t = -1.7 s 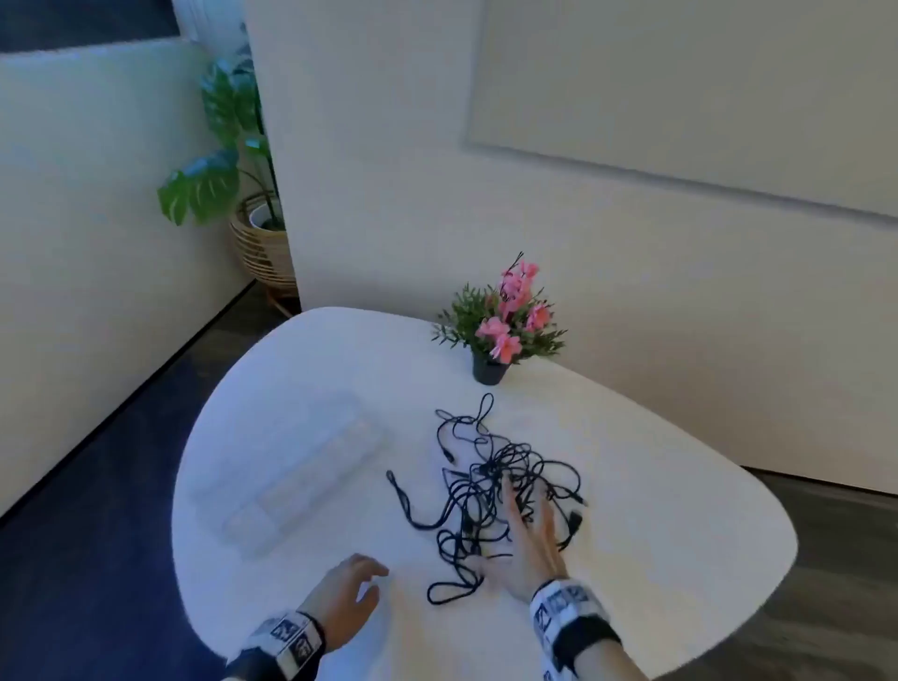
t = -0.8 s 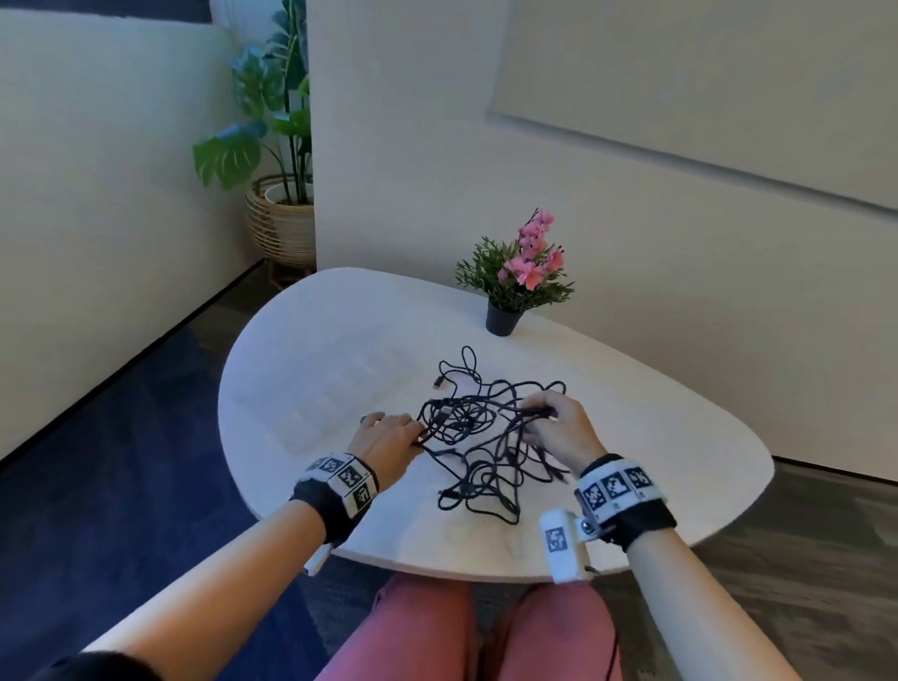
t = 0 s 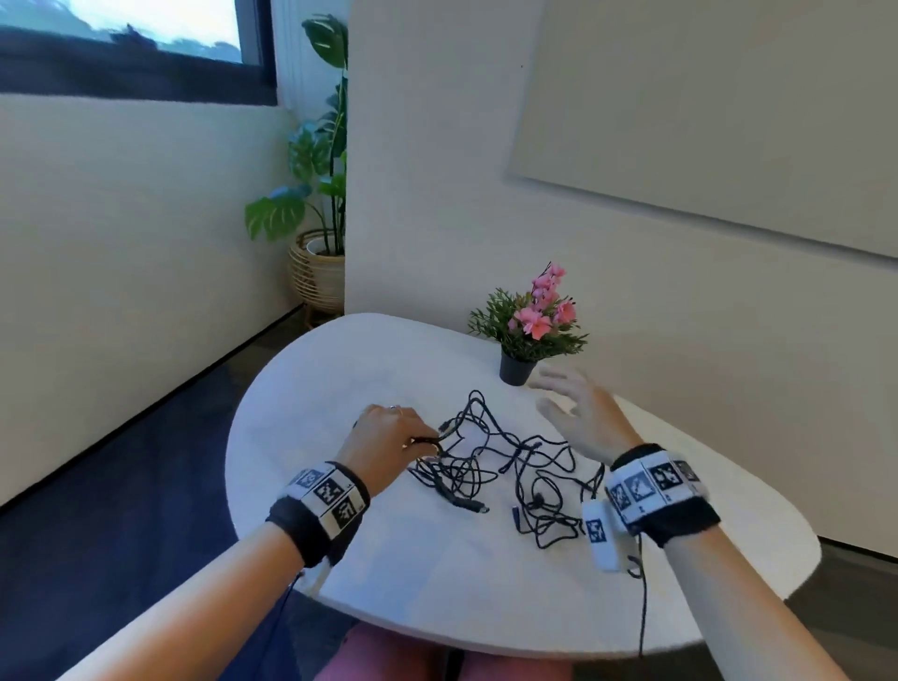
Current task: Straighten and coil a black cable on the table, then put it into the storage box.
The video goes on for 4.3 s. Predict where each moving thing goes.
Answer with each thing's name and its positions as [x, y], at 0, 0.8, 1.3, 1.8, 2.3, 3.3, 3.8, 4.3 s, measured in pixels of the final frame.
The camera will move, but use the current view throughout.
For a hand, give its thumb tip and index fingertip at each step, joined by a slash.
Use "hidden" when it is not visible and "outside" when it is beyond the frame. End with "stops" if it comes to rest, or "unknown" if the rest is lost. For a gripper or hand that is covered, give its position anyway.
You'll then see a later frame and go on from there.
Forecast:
thick black cable: [456, 470] [512, 374] [510, 384] [472, 394] [421, 415] [447, 245] [434, 334] [471, 346]
left hand: [437, 444]/[439, 438] [471, 392]/[475, 403] [416, 405]/[419, 428] [447, 366]/[452, 384] [447, 356]/[439, 385] [374, 164]/[388, 195] [358, 203]/[383, 224] [461, 360]/[457, 393]
right hand: [538, 397]/[525, 382] [603, 356]/[586, 357] [604, 341]/[594, 349] [498, 337]/[486, 314] [419, 392]/[417, 359] [524, 291]/[515, 310] [502, 362]/[492, 380] [513, 349]/[510, 345]

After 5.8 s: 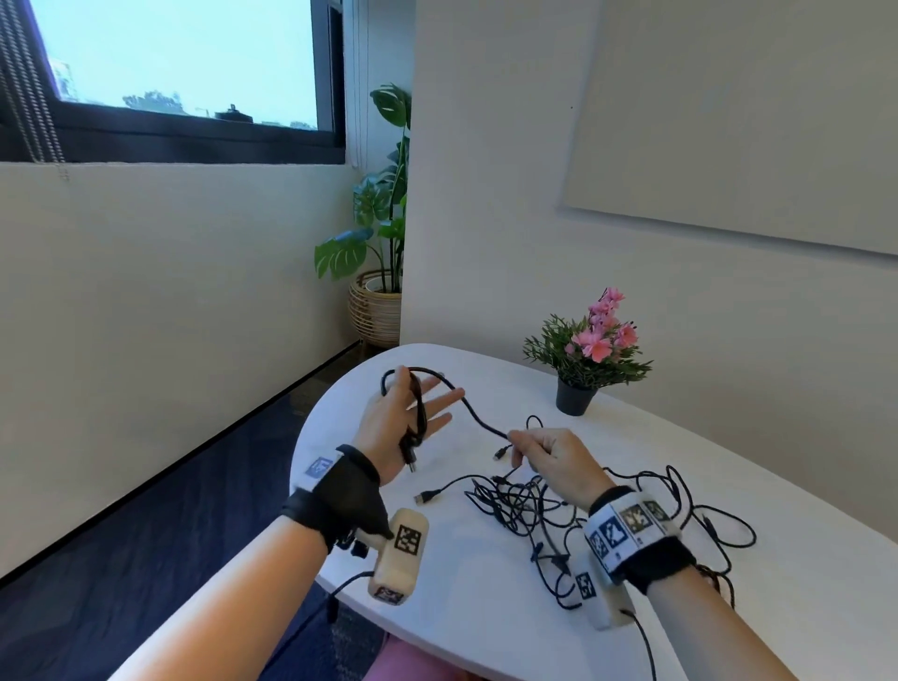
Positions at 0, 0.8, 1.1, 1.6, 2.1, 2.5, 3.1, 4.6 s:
thick black cable: [428, 393] [453, 452] [483, 492] [449, 431] [409, 426] [411, 431] [506, 497] [529, 463]
left hand: [408, 367]/[437, 377] [432, 395]/[434, 445] [510, 531]/[494, 515] [477, 429]/[471, 440] [400, 380]/[412, 390] [379, 379]/[412, 374] [517, 522]/[533, 525] [516, 446]/[519, 439]
right hand: [508, 428]/[513, 467] [509, 440]/[506, 434] [510, 433]/[507, 429] [491, 451]/[477, 437] [449, 477]/[440, 485] [476, 480]/[461, 471] [502, 464]/[516, 444] [535, 451]/[529, 431]

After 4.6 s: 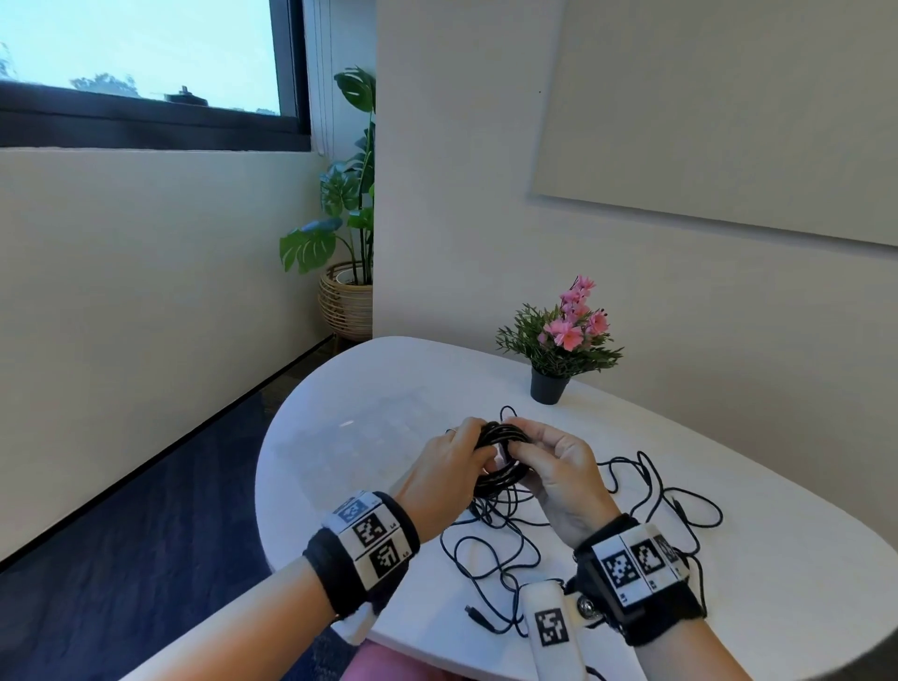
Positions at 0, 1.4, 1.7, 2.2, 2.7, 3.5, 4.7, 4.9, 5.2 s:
thick black cable: [500, 456] [475, 461] [469, 465] [474, 467] [457, 451] [464, 453] [460, 456] [468, 448] [467, 442]
left hand: [486, 440]/[489, 433] [460, 448]/[466, 427] [457, 449]/[470, 423] [463, 440]/[472, 438] [456, 431]/[462, 449] [456, 429]/[476, 416] [455, 473]/[458, 418] [449, 453]/[450, 404] [440, 440]/[443, 402]
right hand: [506, 444]/[499, 424] [476, 459]/[464, 459] [475, 456]/[461, 461] [470, 484]/[471, 477] [478, 453]/[464, 441] [492, 405]/[495, 398] [470, 450]/[479, 440] [480, 444]/[486, 437] [478, 440]/[486, 434]

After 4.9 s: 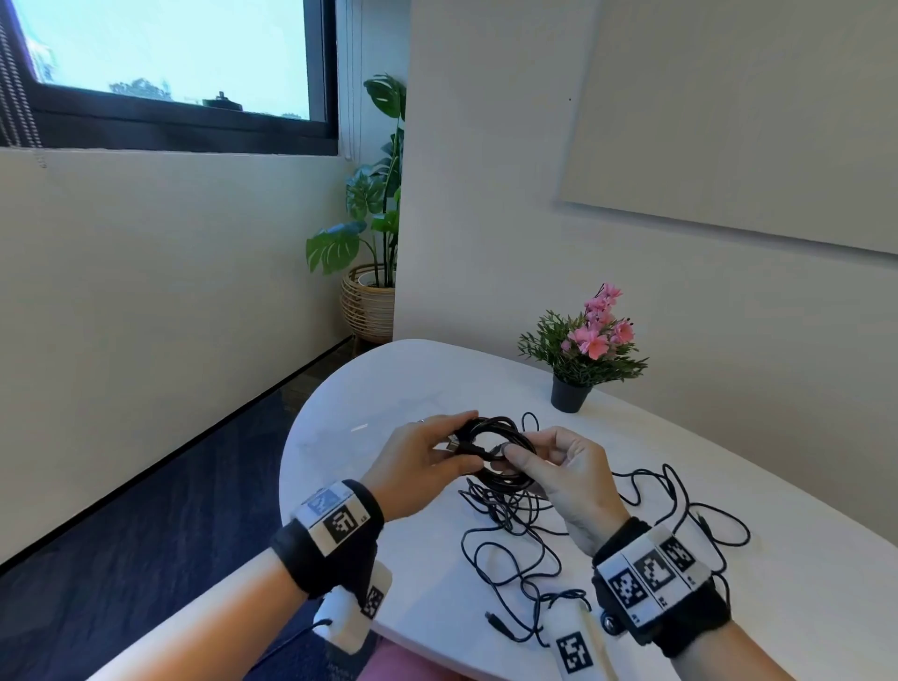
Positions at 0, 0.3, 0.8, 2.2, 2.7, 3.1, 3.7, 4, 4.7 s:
thick black cable: [495, 452] [495, 446] [468, 449] [340, 449] [363, 458] [373, 456] [398, 415] [400, 430] [401, 437]
left hand: [476, 457]/[477, 408] [468, 444]/[471, 405] [445, 450]/[438, 430] [324, 442]/[334, 424] [352, 469]/[349, 450] [364, 460]/[361, 443] [378, 416]/[381, 406] [376, 428]/[385, 406] [370, 423]/[387, 412]
right hand: [507, 449]/[513, 442] [506, 445]/[514, 439] [489, 452]/[491, 440] [353, 457]/[363, 454] [379, 460]/[380, 451] [385, 467]/[392, 453] [418, 415]/[407, 408] [422, 424]/[406, 409] [416, 438]/[413, 428]

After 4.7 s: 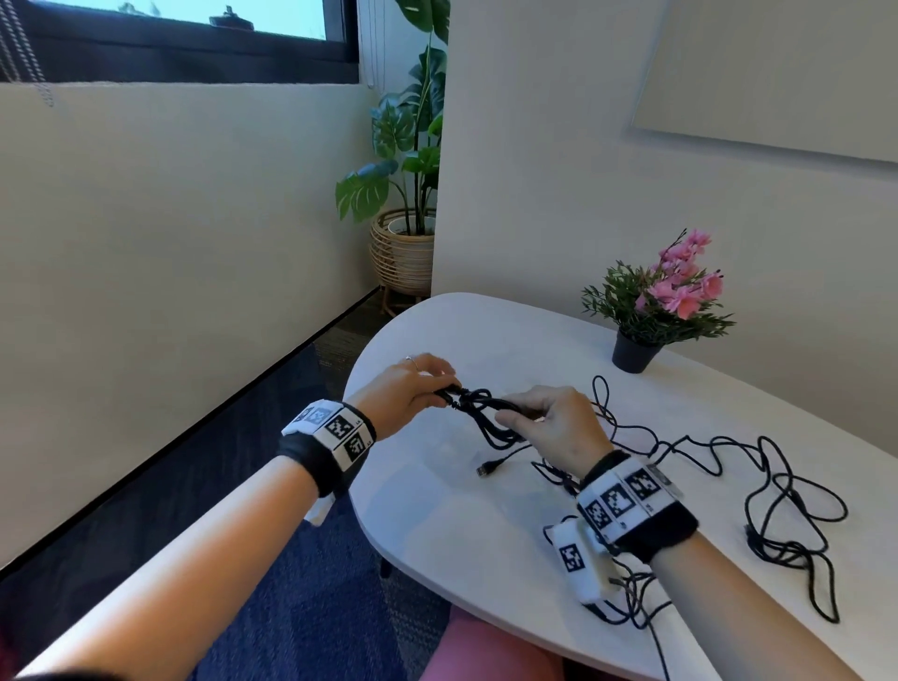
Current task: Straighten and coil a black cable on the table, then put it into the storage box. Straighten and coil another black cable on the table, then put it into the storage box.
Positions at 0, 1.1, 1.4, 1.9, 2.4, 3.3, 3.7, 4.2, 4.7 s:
thick black cable: [484, 414] [461, 448] [467, 455] [464, 463] [459, 462] [450, 459] stops
thin black USB cable: [561, 475] [561, 475] [561, 475] [561, 475] [561, 475] [592, 438] [605, 445] [568, 423] [563, 427]
thin black cable: [624, 590] [624, 590] [624, 590] [624, 590] [624, 590] [624, 590] [624, 590] [623, 578] [683, 540]
left hand: [442, 396]/[458, 383] [453, 432]/[435, 441] [451, 439]/[465, 428] [456, 443]/[454, 442] [433, 462]/[442, 449] [546, 462]/[552, 425] [585, 417]/[579, 417] [551, 400]/[552, 389] [540, 435]/[552, 416]
right hand: [499, 415]/[493, 403] [457, 441]/[456, 443] [467, 450]/[470, 444] [466, 471]/[474, 458] [472, 461]/[478, 459] [620, 415]/[616, 406] [668, 418]/[665, 406] [584, 598]/[575, 571] [619, 450]/[612, 428]

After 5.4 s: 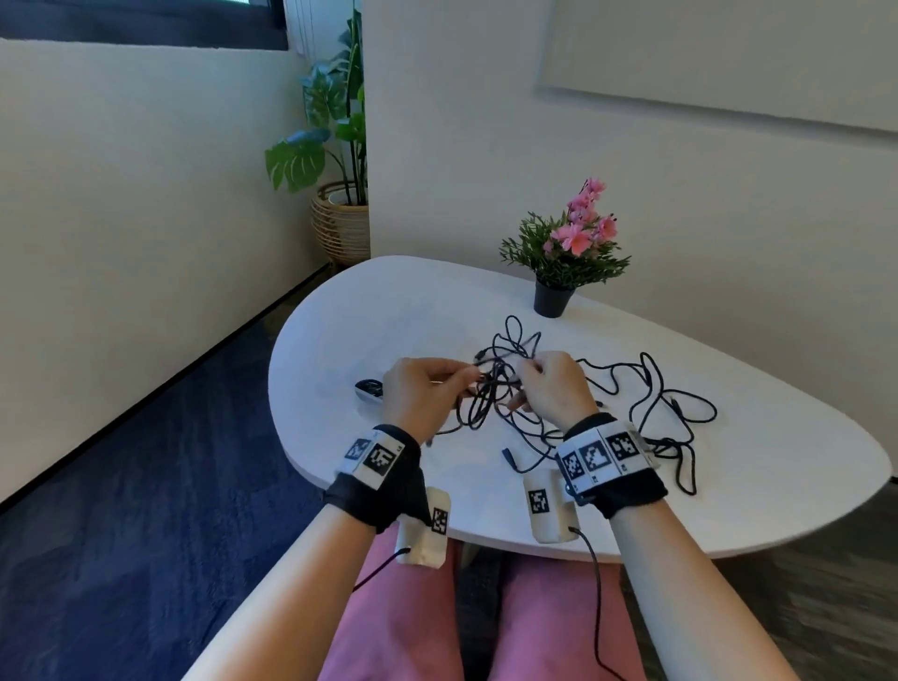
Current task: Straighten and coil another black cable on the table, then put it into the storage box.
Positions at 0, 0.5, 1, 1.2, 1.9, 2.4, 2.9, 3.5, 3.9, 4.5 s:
thin black USB cable: [488, 389] [478, 337] [502, 338] [496, 334] [475, 374] [439, 397] [449, 372] [473, 345] [481, 363] [481, 379]
long black cable: [664, 414] [664, 414] [664, 414] [664, 414] [664, 414] [669, 379] stops
left hand: [475, 367]/[474, 369] [435, 324]/[440, 330] [485, 315]/[482, 349] [463, 308]/[466, 338] [464, 323]/[460, 324] [436, 332]/[451, 340] [441, 317]/[461, 307] [453, 332]/[457, 338] [437, 328]/[414, 362] [499, 309]/[502, 342]
right hand: [523, 362]/[520, 387] [543, 340]/[544, 341] [571, 343]/[563, 342] [570, 346]/[559, 341] [575, 309]/[564, 311] [597, 363]/[610, 398] [457, 379]/[459, 372] [499, 346]/[489, 356] [560, 340]/[550, 346] [506, 345]/[503, 313]

